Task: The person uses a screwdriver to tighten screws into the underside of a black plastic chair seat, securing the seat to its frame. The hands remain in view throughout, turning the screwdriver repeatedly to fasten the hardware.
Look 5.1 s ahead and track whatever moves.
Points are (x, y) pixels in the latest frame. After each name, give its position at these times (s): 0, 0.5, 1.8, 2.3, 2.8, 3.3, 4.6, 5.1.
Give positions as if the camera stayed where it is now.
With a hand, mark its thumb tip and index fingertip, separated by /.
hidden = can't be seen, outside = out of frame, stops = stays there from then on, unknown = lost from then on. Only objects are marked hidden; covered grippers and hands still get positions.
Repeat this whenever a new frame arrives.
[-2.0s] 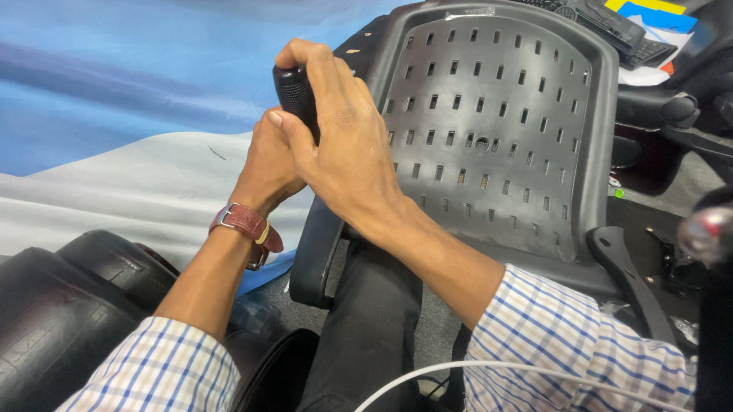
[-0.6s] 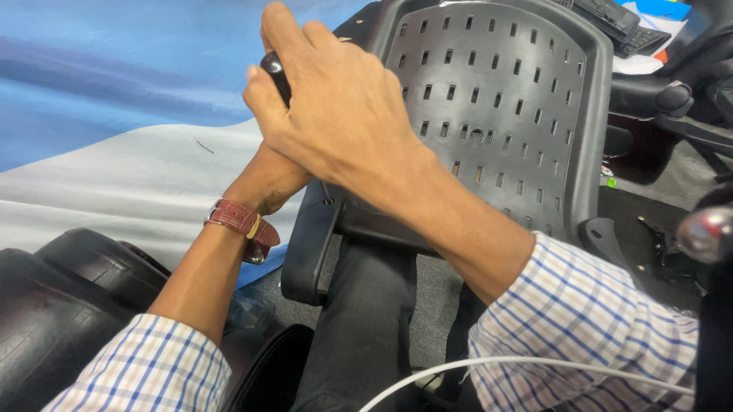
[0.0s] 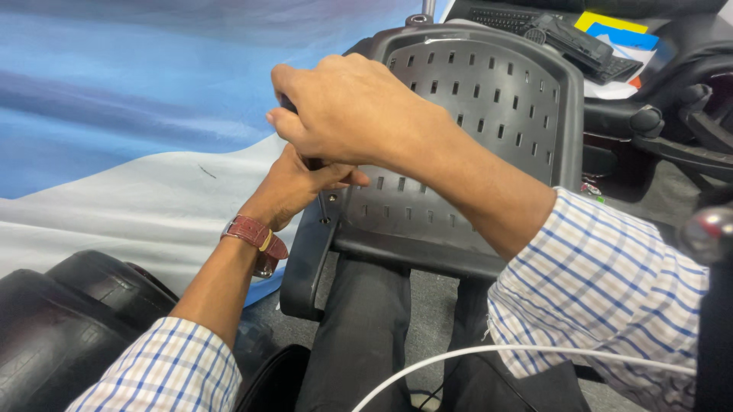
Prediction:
left hand: (353, 162)/(353, 149) (363, 166)/(366, 166) (360, 181)/(361, 189) (334, 211)/(346, 197) (331, 216)/(335, 199) (334, 209)/(334, 189) (329, 213)/(327, 202) (326, 207)/(335, 198)
right hand: (284, 118)/(303, 103) (295, 139)/(308, 126) (287, 129)/(289, 99) (288, 128)/(277, 85) (275, 141)/(265, 87) (276, 130)/(258, 84) (252, 87)/(299, 85) (263, 84)/(322, 98)

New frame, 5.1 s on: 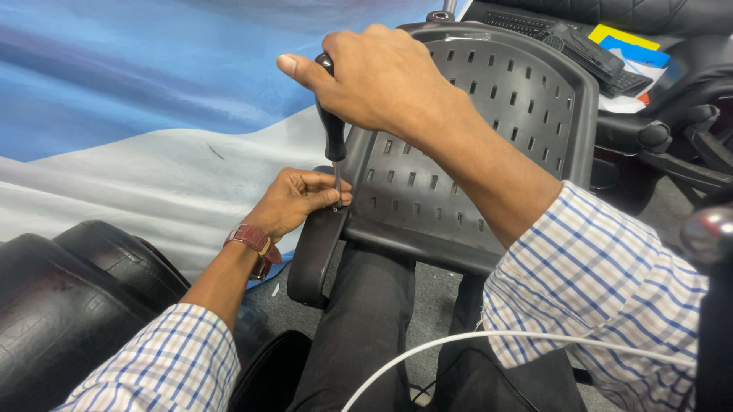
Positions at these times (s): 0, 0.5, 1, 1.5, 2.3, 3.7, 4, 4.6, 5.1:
left hand: (338, 196)/(346, 188) (338, 195)/(346, 190) (340, 199)/(342, 188) (338, 198)/(345, 190) (338, 194)/(347, 179) (335, 191)/(332, 178) (339, 194)/(338, 176) (339, 197)/(345, 178) (343, 201)/(337, 186)
right hand: (292, 65)/(345, 85) (308, 65)/(343, 77) (296, 96)/(330, 69) (294, 120)/(290, 50) (309, 105)/(314, 42) (298, 102)/(306, 54) (296, 102)/(311, 51) (302, 111)/(327, 32) (295, 111)/(327, 48)

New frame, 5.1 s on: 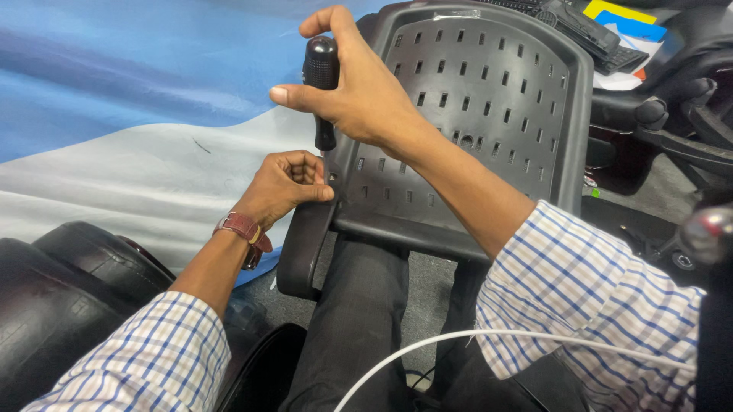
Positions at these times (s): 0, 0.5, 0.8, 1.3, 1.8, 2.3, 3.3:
black-handled screwdriver: (324, 119) (319, 120) (311, 118) (309, 119) (314, 119) (303, 120) (311, 116)
left hand: (335, 193)/(329, 178) (335, 194)/(323, 181) (330, 190)/(341, 176) (334, 192)/(332, 182) (331, 186)/(324, 174) (332, 189)/(323, 179) (323, 176)/(326, 172)
right hand: (277, 102)/(308, 33) (275, 106)/(290, 29) (277, 109)/(291, 8) (280, 96)/(295, 28) (271, 97)/(282, 31) (269, 101)/(271, 30) (277, 91)/(287, 32)

